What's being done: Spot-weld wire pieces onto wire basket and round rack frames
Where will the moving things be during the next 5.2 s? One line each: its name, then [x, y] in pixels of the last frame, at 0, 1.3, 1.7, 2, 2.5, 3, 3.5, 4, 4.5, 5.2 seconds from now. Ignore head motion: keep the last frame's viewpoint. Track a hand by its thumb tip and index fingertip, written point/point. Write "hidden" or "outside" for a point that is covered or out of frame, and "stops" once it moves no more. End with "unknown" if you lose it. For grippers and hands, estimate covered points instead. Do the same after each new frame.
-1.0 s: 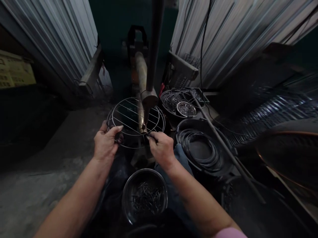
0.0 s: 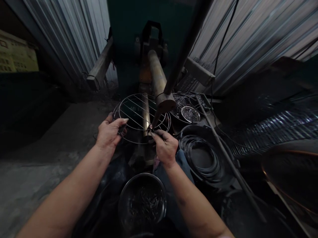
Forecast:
short bent wire piece: hidden hidden hidden hidden [170, 184] [184, 182] [186, 180] [183, 179] [151, 137] [152, 135]
right hand: [153, 133]/[152, 132] [156, 142]/[156, 136] [139, 196]/[134, 193] [146, 193]/[142, 192] [169, 185]/[167, 180] [181, 183]/[186, 184] [185, 182]/[187, 180] [183, 181]/[184, 183] [152, 141]/[148, 138] [153, 140]/[152, 139]

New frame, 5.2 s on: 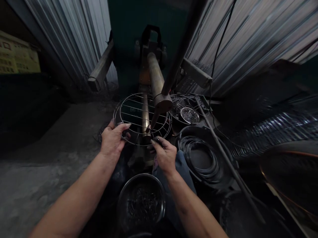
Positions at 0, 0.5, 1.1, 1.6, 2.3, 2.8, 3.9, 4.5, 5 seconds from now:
short bent wire piece: hidden hidden hidden [153, 150] [148, 139] [149, 133] hidden hidden hidden
right hand: [152, 140]/[151, 139] [151, 138]/[150, 137] [151, 135]/[150, 136] [151, 153]/[157, 154] [150, 142]/[150, 140] [151, 136]/[151, 136] [173, 183]/[172, 178] [179, 186]/[183, 180] [175, 179]/[182, 181]

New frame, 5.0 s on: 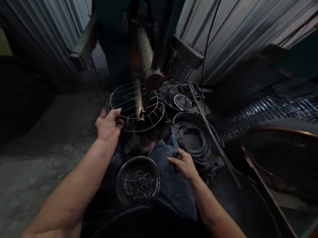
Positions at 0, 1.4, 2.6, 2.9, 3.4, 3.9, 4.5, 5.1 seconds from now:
round wire rack frame: [136, 107] [136, 108] [135, 106] [134, 103] stops
short bent wire piece: hidden hidden [144, 121] [145, 120] [143, 117] [142, 115] hidden hidden
left hand: [121, 109]/[109, 110] [123, 111]/[112, 112] [123, 109]/[113, 106] [123, 108]/[113, 106] [120, 106]/[111, 105] [120, 105]/[111, 105] [118, 103]/[107, 99] [121, 105]/[112, 101]
right hand: [167, 157]/[173, 158] [178, 169]/[175, 172] [145, 125]/[143, 126] [146, 124]/[145, 125] [144, 120]/[143, 121] [144, 118]/[142, 118] [147, 118]/[146, 118] [139, 118]/[137, 118]

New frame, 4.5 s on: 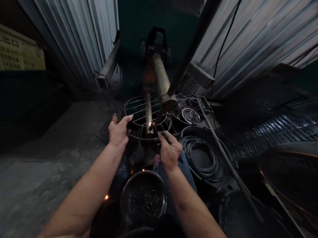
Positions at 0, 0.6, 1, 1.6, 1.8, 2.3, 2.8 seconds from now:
left hand: [133, 115]/[122, 111] [136, 118]/[128, 114] [138, 118]/[129, 113] [138, 115]/[128, 111] [137, 115]/[129, 111] [138, 116]/[128, 111] [135, 111]/[127, 109]
right hand: [159, 132]/[158, 131] [152, 131]/[149, 131] [155, 134]/[153, 134] [154, 130]/[152, 130] [154, 129]/[151, 129] [153, 132]/[151, 131] [163, 134]/[163, 129]

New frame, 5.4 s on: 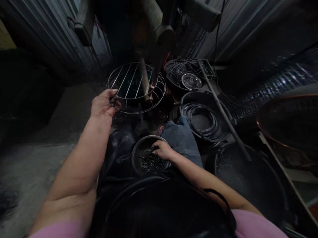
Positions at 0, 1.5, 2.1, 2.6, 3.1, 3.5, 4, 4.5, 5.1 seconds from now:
round wire rack frame: [136, 87] [138, 83] [136, 80] [136, 80] [137, 80] [139, 81] stops
short bent wire piece: hidden [152, 101] [150, 94] [150, 91] [150, 91] [151, 91] hidden hidden hidden
short bent wire piece: hidden hidden hidden hidden hidden hidden hidden [146, 135] [150, 100]
left hand: [117, 91]/[110, 92] [126, 88]/[118, 88] [124, 85]/[117, 85] [124, 82]/[114, 85] [125, 82]/[115, 83] [126, 81]/[116, 83] [127, 84]/[118, 85] [126, 82]/[117, 84] [131, 87]/[121, 85]
right hand: [154, 152]/[151, 150] [153, 101]/[151, 101] [151, 95]/[150, 95] [151, 92]/[151, 92] [152, 91]/[152, 92] [152, 91]/[152, 93] [149, 134]/[147, 134] [148, 135]/[143, 136] [152, 100]/[151, 100]

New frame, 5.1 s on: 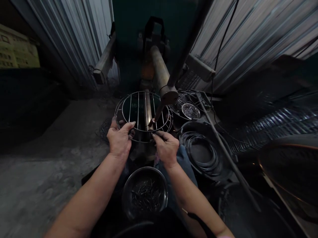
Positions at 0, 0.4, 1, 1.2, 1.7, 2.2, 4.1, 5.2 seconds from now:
short bent wire piece: [152, 133] [153, 128] [152, 124] [152, 124] [152, 128] [151, 128] hidden hidden
left hand: [136, 122]/[126, 118] [135, 119]/[126, 117] [134, 115]/[125, 114] [135, 115]/[126, 114] [135, 113]/[127, 112] [134, 114]/[125, 113] [127, 116]/[121, 117] [134, 119]/[125, 117]
right hand: [154, 134]/[153, 132] [155, 130]/[154, 129] [155, 125]/[153, 124] [154, 126]/[153, 126] [153, 129]/[153, 129] [152, 129]/[152, 128] [147, 184]/[143, 182] [152, 131]/[151, 130]

